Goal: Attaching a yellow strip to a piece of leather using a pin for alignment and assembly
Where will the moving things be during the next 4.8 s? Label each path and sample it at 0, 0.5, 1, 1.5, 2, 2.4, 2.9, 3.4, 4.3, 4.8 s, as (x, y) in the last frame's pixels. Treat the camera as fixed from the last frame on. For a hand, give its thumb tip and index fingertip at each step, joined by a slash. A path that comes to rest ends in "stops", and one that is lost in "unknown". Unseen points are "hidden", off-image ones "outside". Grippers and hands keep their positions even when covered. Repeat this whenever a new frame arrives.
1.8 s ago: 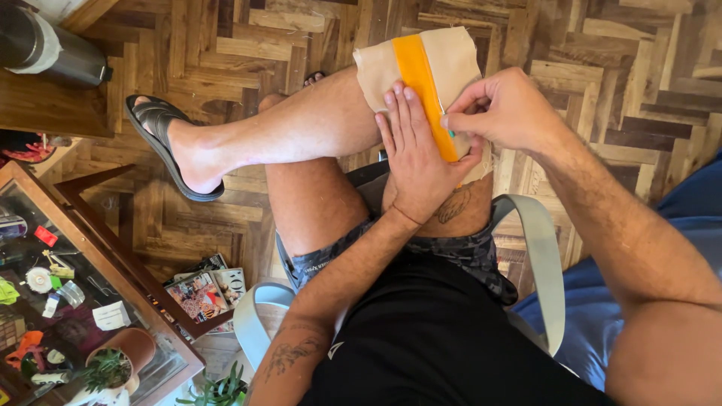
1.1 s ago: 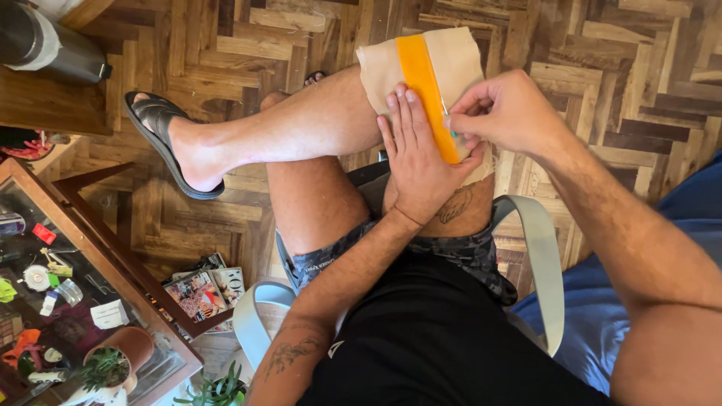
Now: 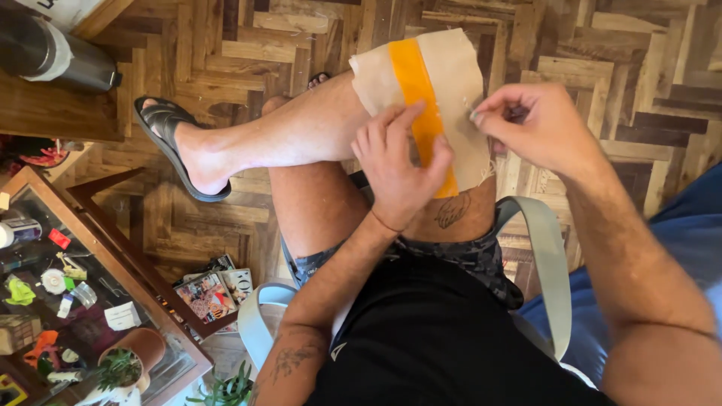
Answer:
beige fabric piece with yellow strip: (425, 111) (428, 108) (427, 109) (431, 110) (430, 109) (433, 110) (434, 112) (444, 110) stops
green-handled pin tool (seam ripper): (474, 116) (457, 110) (449, 128) (450, 133) (483, 112) (512, 94) (554, 67) (517, 92) (463, 130) (463, 127)
left hand: (447, 136)/(420, 104) (434, 114)/(431, 109) (434, 118)/(431, 113) (438, 120)/(435, 116) (437, 119)/(433, 115) (440, 121)/(438, 119) (442, 120)/(440, 120) (451, 120)/(448, 117) stops
right hand: (478, 123)/(473, 120) (458, 116)/(454, 105) (451, 132)/(447, 122) (450, 138)/(446, 130) (480, 127)/(474, 125) (448, 126)/(444, 116) (515, 70)/(531, 41) (467, 131)/(469, 117) (457, 136)/(467, 126) (458, 136)/(466, 127)

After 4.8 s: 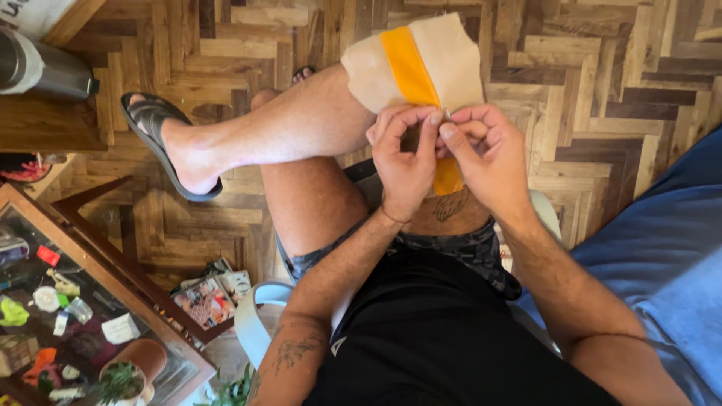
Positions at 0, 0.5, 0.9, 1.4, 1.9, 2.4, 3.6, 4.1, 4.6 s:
beige fabric piece with yellow strip: (429, 104) (427, 105) (427, 103) (427, 105) (432, 97) (439, 95) (450, 106) (467, 105) (461, 102)
green-handled pin tool (seam ripper): (449, 117) (447, 120) (444, 116) (446, 118) (488, 98) (463, 103) (471, 114) hidden hidden
left hand: (436, 114)/(434, 109) (437, 116)/(433, 111) (435, 115)/(432, 112) (438, 116)/(436, 113) (449, 103)/(443, 101) (453, 103)/(447, 99) (461, 112)/(458, 111) (481, 118)/(479, 117) (473, 115)/(470, 114)
right hand: (445, 127)/(451, 117) (441, 130)/(447, 121) (440, 128)/(446, 120) (441, 126)/(450, 117) (484, 110)/(490, 88) (457, 111)/(470, 102) (465, 116)/(476, 105) (483, 117)/(492, 109) (478, 117)/(486, 111)

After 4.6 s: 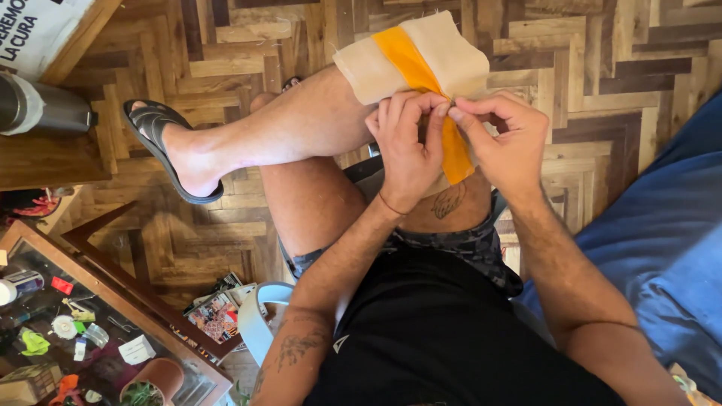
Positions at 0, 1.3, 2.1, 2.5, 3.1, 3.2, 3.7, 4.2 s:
beige fabric piece with yellow strip: (432, 95) (392, 96) (403, 97) (406, 97) (410, 95) (412, 95) (421, 94) (424, 94)
left hand: (445, 107)/(442, 106) (402, 97)/(398, 96) (416, 101)/(413, 105) (422, 102)/(418, 106) (422, 99)/(418, 104) (423, 99)/(419, 102) (436, 101)/(431, 105) (437, 108)/(434, 106)
right hand: (451, 108)/(458, 101) (415, 105)/(415, 94) (421, 106)/(424, 95) (436, 103)/(433, 99) (430, 102)/(433, 94) (430, 105)/(433, 96) (442, 105)/(447, 98) (438, 107)/(442, 104)

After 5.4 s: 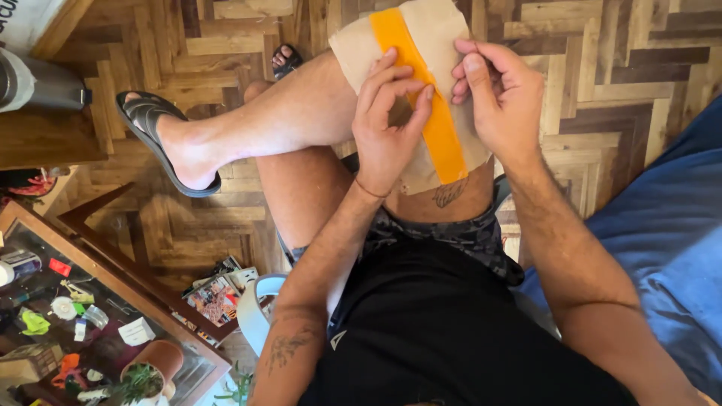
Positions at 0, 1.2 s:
right hand: (469, 57)/(457, 43) (458, 94)/(466, 74)

